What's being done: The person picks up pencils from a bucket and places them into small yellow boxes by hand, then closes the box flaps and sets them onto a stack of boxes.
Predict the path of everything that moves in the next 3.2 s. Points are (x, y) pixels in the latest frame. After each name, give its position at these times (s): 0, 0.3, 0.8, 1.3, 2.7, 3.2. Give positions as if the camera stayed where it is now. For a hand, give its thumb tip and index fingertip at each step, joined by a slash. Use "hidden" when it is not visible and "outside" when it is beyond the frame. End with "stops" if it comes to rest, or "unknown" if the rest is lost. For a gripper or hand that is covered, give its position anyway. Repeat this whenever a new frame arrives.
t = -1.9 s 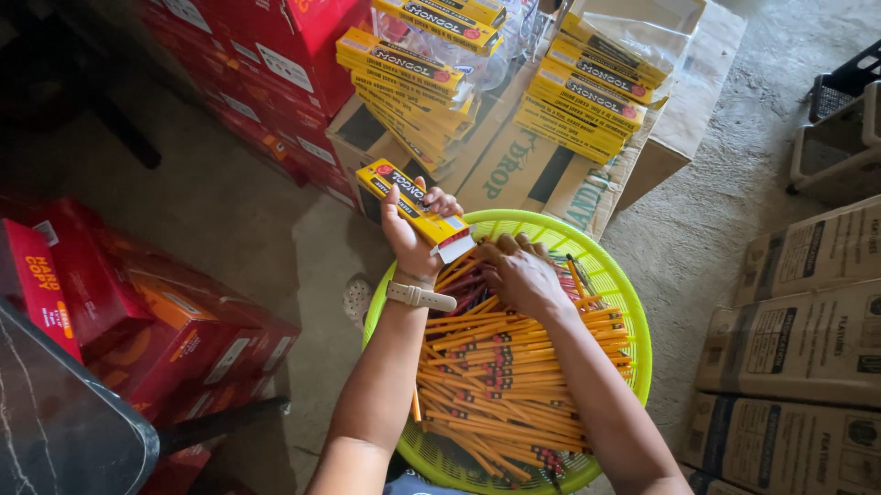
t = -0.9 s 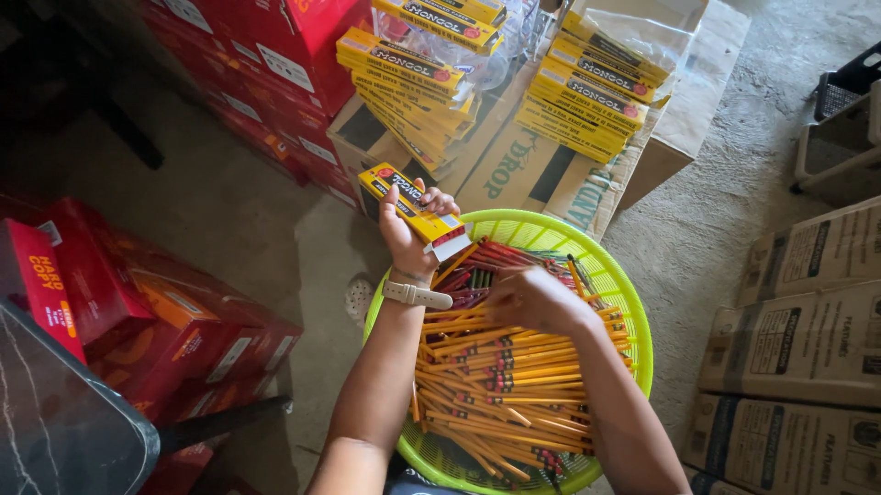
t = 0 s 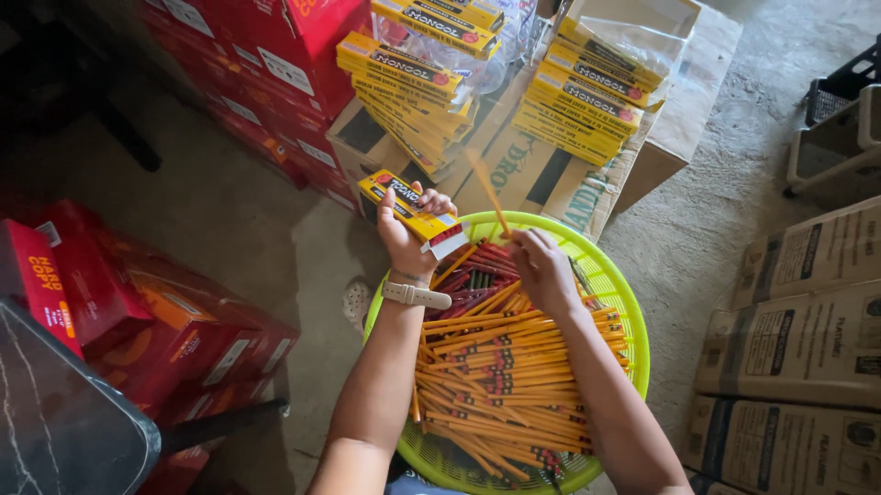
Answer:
yellow Mongol pencil box: (409, 209) (377, 208) (382, 204) (389, 206) (454, 210) (456, 210)
yellow pencil: (490, 195) (485, 238) (476, 238) (482, 257) hidden hidden
left hand: (390, 188)/(415, 189) (351, 189)/(380, 189) (356, 186)/(384, 185) (376, 189)/(394, 186) (449, 199)/(471, 189) (458, 199)/(470, 192)
right hand: (512, 247)/(509, 240) (539, 241)/(532, 237) (538, 241)/(531, 237) (525, 285)/(509, 263) (489, 280)/(502, 271) (493, 270)/(501, 264)

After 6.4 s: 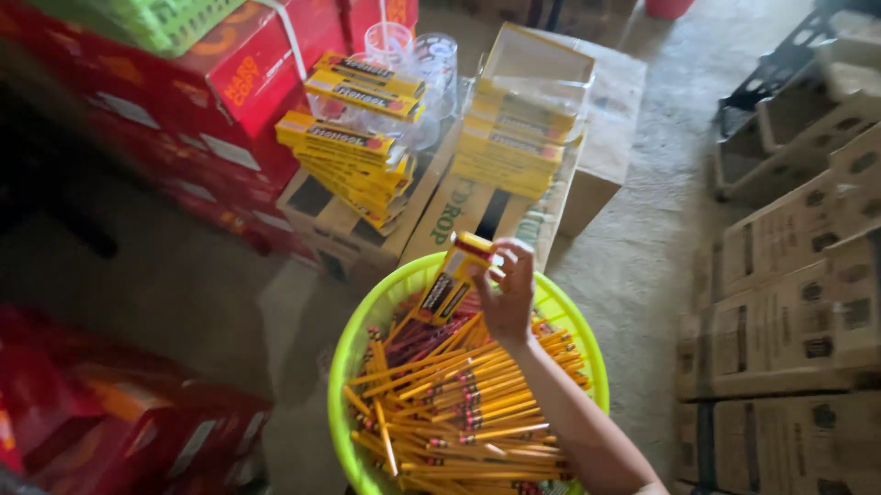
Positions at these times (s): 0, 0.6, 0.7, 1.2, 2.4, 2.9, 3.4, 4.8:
yellow Mongol pencil box: (453, 279) (478, 261) (477, 266) (468, 271) (466, 277) (460, 274) stops
left hand: (282, 462)/(288, 453) (476, 239)/(467, 232) (476, 252)/(464, 246) (461, 257)/(461, 253) (462, 268)/(457, 242) (454, 270)/(463, 251) (450, 260)/(463, 248) (455, 257)/(457, 256)
right hand: (468, 269)/(498, 242) (505, 257)/(515, 245) (503, 258)/(511, 252) (497, 276)/(489, 258) (494, 280)/(483, 260) (485, 273)/(483, 256) (474, 283)/(477, 256) (481, 272)/(475, 256)

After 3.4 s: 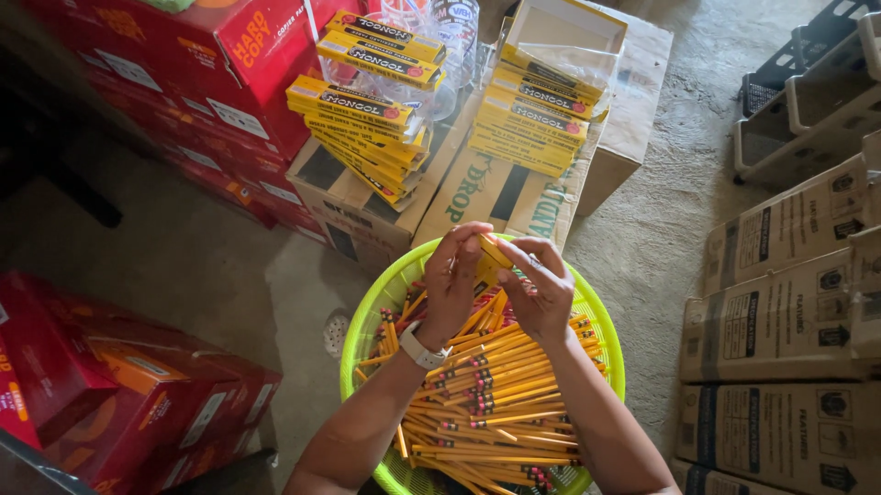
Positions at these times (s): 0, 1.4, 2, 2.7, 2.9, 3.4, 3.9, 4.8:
yellow Mongol pencil box: (490, 258) (485, 262) (493, 253) (540, 126) (542, 113) (539, 105) stops
yellow Mongol pencil box: (379, 60) (379, 60) (379, 60) (379, 60) (379, 60) (379, 60) (379, 60) (454, 258)
left hand: (473, 244)/(486, 232) (477, 240)/(480, 240) (488, 242)/(485, 228) (474, 253)/(472, 236) (476, 253)/(478, 242) (480, 255)/(483, 246) (478, 253)/(481, 244) (487, 282)/(467, 241)
right hand: (496, 269)/(502, 241) (503, 258)/(499, 241) (510, 255)/(515, 236) (591, 150)/(601, 153) (588, 137)/(598, 139) (496, 96)/(496, 105) (469, 110)/(465, 117) (486, 294)/(480, 285)

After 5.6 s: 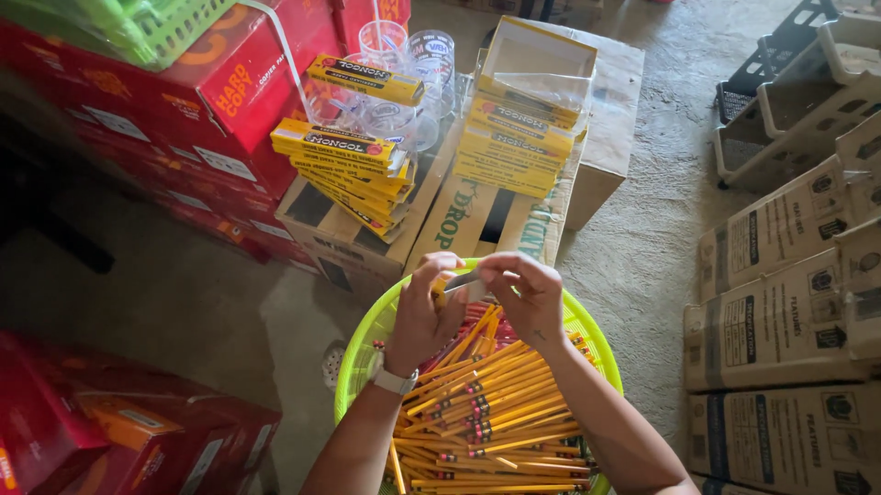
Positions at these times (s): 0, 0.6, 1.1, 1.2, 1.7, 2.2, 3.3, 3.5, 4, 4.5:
yellow Mongol pencil box: (456, 285) (442, 289) (433, 305) (460, 299) (453, 296) (451, 300) (400, 332) (400, 347) (410, 329) (409, 315)
lime green basket of pencils: (478, 393) (478, 393) (478, 393) (478, 393) (478, 393) (478, 393) (484, 461) (476, 474) (472, 451) (471, 436)
left hand: (466, 291)/(454, 268) (463, 280)/(444, 269) (475, 303)/(456, 267) (465, 300)/(444, 246) (478, 299)/(462, 271) (475, 310)/(452, 277) (432, 328)/(397, 309) (426, 336)/(393, 317) (436, 324)/(401, 305) (434, 312)/(401, 297)
right hand: (484, 278)/(481, 267) (489, 271)/(486, 271) (504, 269)/(497, 246) (495, 275)/(488, 252) (486, 289)/(493, 293) (480, 306)/(497, 314) (628, 416)/(636, 379) (614, 419)/(622, 384) (604, 411)/(611, 379) (603, 400)/(609, 370)

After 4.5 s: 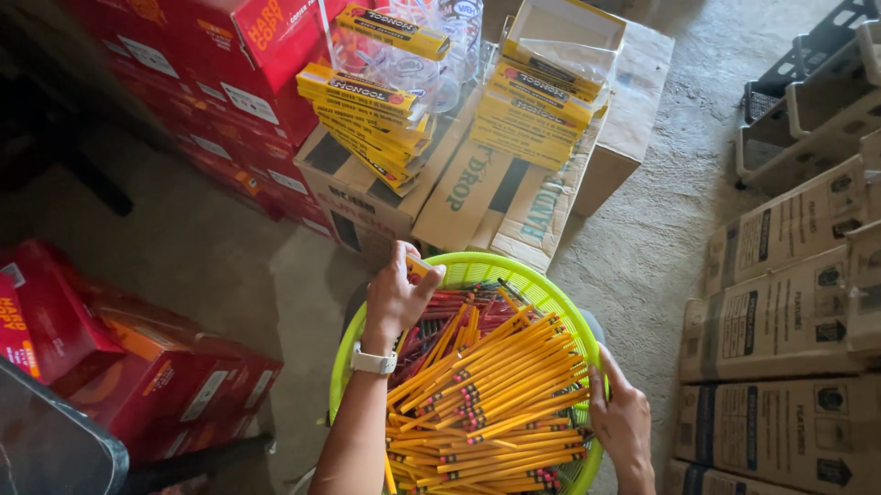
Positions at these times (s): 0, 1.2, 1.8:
yellow Mongol pencil box: (420, 267) (416, 262) (411, 251)
left hand: (443, 268)/(413, 253) (441, 263)/(412, 250) (435, 251)/(401, 238)
right hand: (595, 368)/(604, 343) (605, 373)/(616, 346) (586, 346)/(596, 321)

